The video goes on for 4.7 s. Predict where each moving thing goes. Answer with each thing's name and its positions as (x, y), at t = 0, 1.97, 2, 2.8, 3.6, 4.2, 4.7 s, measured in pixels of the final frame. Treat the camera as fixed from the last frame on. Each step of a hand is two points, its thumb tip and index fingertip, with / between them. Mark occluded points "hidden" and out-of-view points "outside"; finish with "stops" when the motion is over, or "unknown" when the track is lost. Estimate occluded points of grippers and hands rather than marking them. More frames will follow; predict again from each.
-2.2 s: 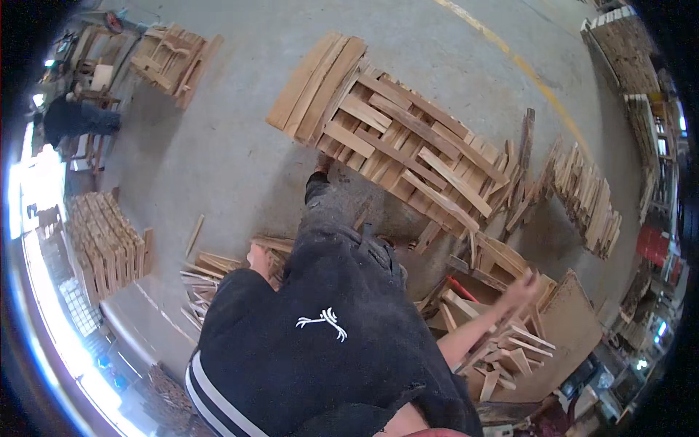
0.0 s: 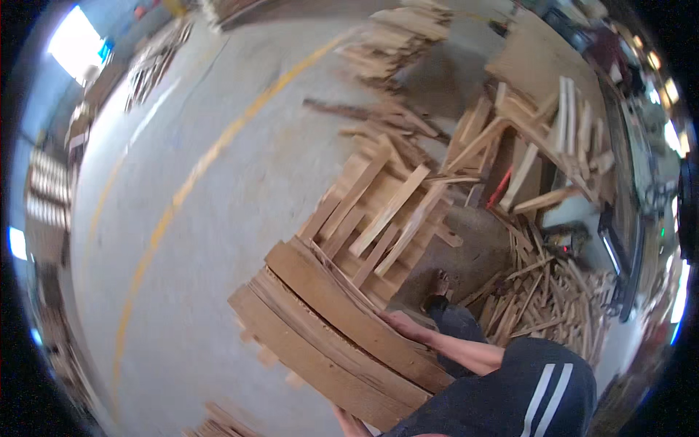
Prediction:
bundle of curved wooden planks: (339, 339) (589, 128) (590, 128) (582, 128) stops
wooden plank: hidden hidden hidden (629, 191) (643, 235) (649, 237) (647, 217)
wide wooden plank: hidden hidden hidden (532, 75) (531, 68) (630, 106) (642, 179)
right hand: (374, 312)/(376, 318) (608, 207)/(614, 205) (607, 207)/(614, 206) (614, 223)/(619, 223) (619, 262)/(627, 260) (623, 266)/(630, 257) (633, 229)/(635, 224)

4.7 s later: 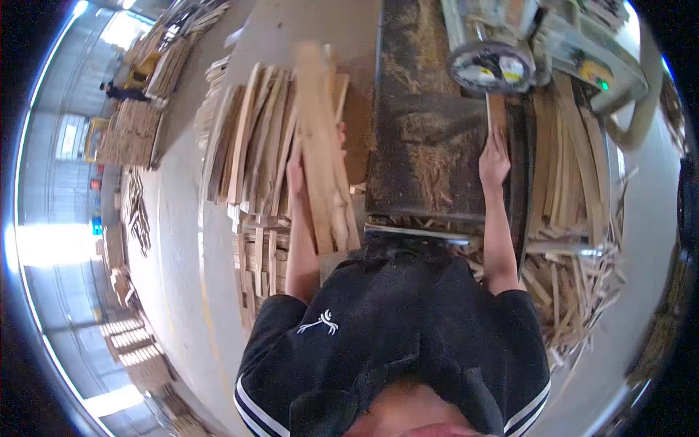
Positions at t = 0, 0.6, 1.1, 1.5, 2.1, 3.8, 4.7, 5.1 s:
wide wooden plank: (322, 153) (421, 147) (490, 171) (491, 145) (494, 109) hidden hidden hidden
narrow wooden plank: (322, 117) (322, 117) (322, 117) (322, 117) (336, 111) (495, 134) (488, 103) (488, 103)
left hand: (293, 172)/(320, 155) (416, 133)/(416, 130) (475, 172)/(483, 173) (445, 136)/(445, 129) (334, 124)/(328, 121) (399, 133)/(391, 117) (338, 144)/(326, 125) (322, 121)/(320, 118)
right hand: (491, 141)/(492, 130) (422, 204)/(455, 173) (474, 232)/(486, 216) (480, 185)/(491, 171) (482, 125)/(494, 115) (489, 169)/(492, 157) (467, 168)/(471, 155) (440, 203)/(443, 191)

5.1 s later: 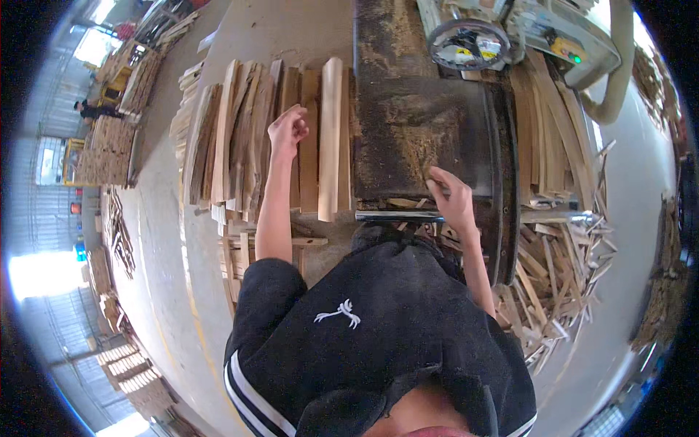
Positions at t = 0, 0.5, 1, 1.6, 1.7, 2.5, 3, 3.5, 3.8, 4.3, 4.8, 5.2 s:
wooden plank: (330, 137) (368, 143) (444, 160) (475, 168) (477, 173) (480, 102) (471, 78) (474, 80) hidden hidden hidden hidden
cracked wooden plank: hidden (326, 133) (326, 133) (326, 133) (326, 133) (326, 133) (328, 122) (405, 146) (458, 155) (476, 141) (476, 103) (476, 86)
left hand: (303, 109)/(299, 108) (379, 146)/(355, 128) (430, 153)/(448, 152) (454, 175)/(458, 177) (463, 180)/(462, 175) (406, 122)/(389, 97) (341, 134)/(318, 120) (392, 142)/(411, 133) (453, 178)/(448, 166) (480, 174)/(467, 154) (361, 135)/(343, 124) (335, 132)/(328, 130)
right hand: (430, 180)/(431, 168) (408, 207)/(412, 190) (430, 229)/(455, 196) (454, 231)/(477, 208) (461, 225)/(462, 211) (475, 142)/(477, 127) (470, 96)/(472, 90) (412, 217)/(438, 176) (449, 227)/(475, 198) (464, 207)/(471, 182) (469, 130)/(470, 117) (461, 101)/(465, 91)

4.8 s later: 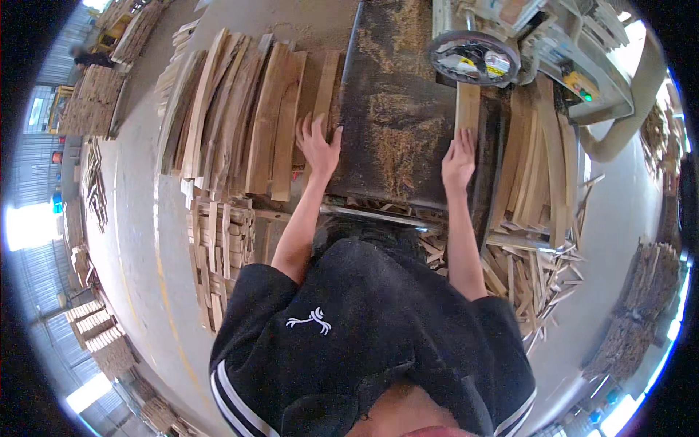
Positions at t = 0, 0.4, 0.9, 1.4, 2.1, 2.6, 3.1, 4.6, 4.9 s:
cracked wooden plank: (467, 120) (472, 103) (470, 98) hidden hidden hidden hidden hidden hidden
wooden plank: (324, 107) (321, 123) (428, 156) (462, 143) (468, 117) (471, 111) (471, 111) hidden hidden
wooden plank: (265, 118) (265, 118) (265, 118) (265, 118) (272, 107) (376, 130) (440, 193) (466, 129) (464, 107)
left hand: (341, 130)/(324, 116) (315, 123)/(309, 118) (408, 166)/(415, 164) (439, 153)/(443, 150) (274, 127)/(263, 119) (359, 124)/(368, 126) (430, 195)/(430, 197) (391, 115)/(384, 105) (304, 138)/(290, 122)
right hand: (455, 144)/(458, 131) (453, 113)/(460, 104) (416, 226)/(440, 195) (450, 205)/(453, 185) (462, 150)/(464, 128) (380, 186)/(398, 155) (423, 265)/(454, 245) (458, 158)/(462, 145) (460, 132)/(464, 119)

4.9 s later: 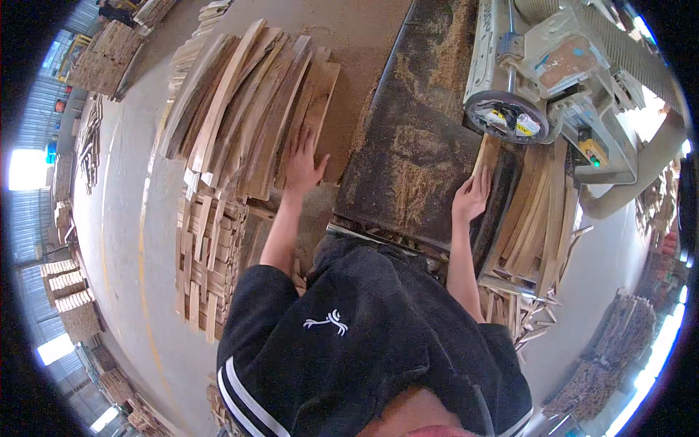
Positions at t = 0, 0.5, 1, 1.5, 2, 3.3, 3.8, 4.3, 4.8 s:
wooden plank with a knot: (315, 126) (347, 138) (445, 198) (473, 202) (475, 197) (486, 152) hidden hidden hidden
tapered wooden plank: hidden hidden hidden hidden hidden (240, 95) (433, 189) (478, 221) (488, 173)
left hand: (324, 151)/(314, 132) (339, 137)/(344, 131) (439, 227)/(436, 211) (457, 245)/(456, 228) (461, 257)/(462, 229) (249, 112)/(239, 109) (409, 179)/(432, 186) (464, 220)/(465, 223) (409, 146)/(405, 129)
right hand: (475, 179)/(481, 167) (424, 189)/(435, 175) (420, 269)/(449, 250) (438, 264)/(447, 254) (441, 266)/(460, 253) (470, 164)/(479, 155) (402, 248)/(441, 226) (441, 269)/(461, 255) (465, 203)/(473, 188)

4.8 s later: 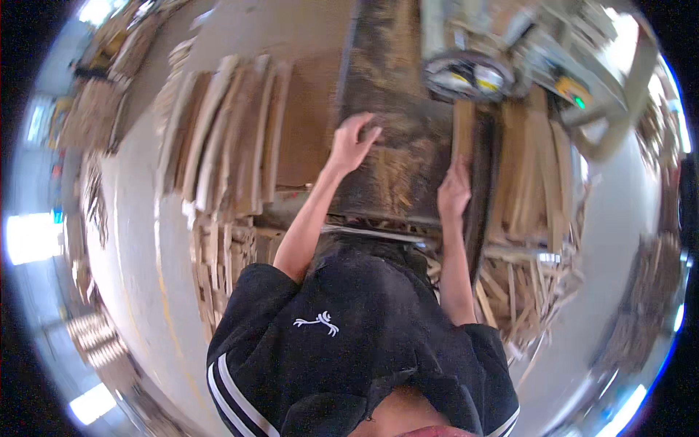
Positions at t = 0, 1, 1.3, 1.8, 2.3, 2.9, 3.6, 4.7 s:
tapered wooden plank: (463, 137) (460, 113) hidden hidden hidden hidden hidden hidden
bark-edged wooden plank: hidden (241, 129) (366, 133) (452, 166) (462, 137) (460, 114) hidden hidden
wooden plank: hidden hidden hidden hidden hidden (219, 135) (381, 169) (462, 133)
left hand: (375, 131)/(369, 117) (226, 125)/(237, 127) (366, 147)/(383, 140) (443, 209)/(439, 182) (372, 132)/(367, 118) (230, 146)/(210, 149) (381, 181)/(384, 167) (275, 132)/(272, 125)
right hand: (452, 174)/(456, 157) (392, 171)/(397, 157) (370, 224)/(407, 186) (439, 241)/(453, 222) (454, 168)/(459, 154) (447, 131)/(448, 122) (396, 246)/(425, 211) (451, 158)/(456, 147)

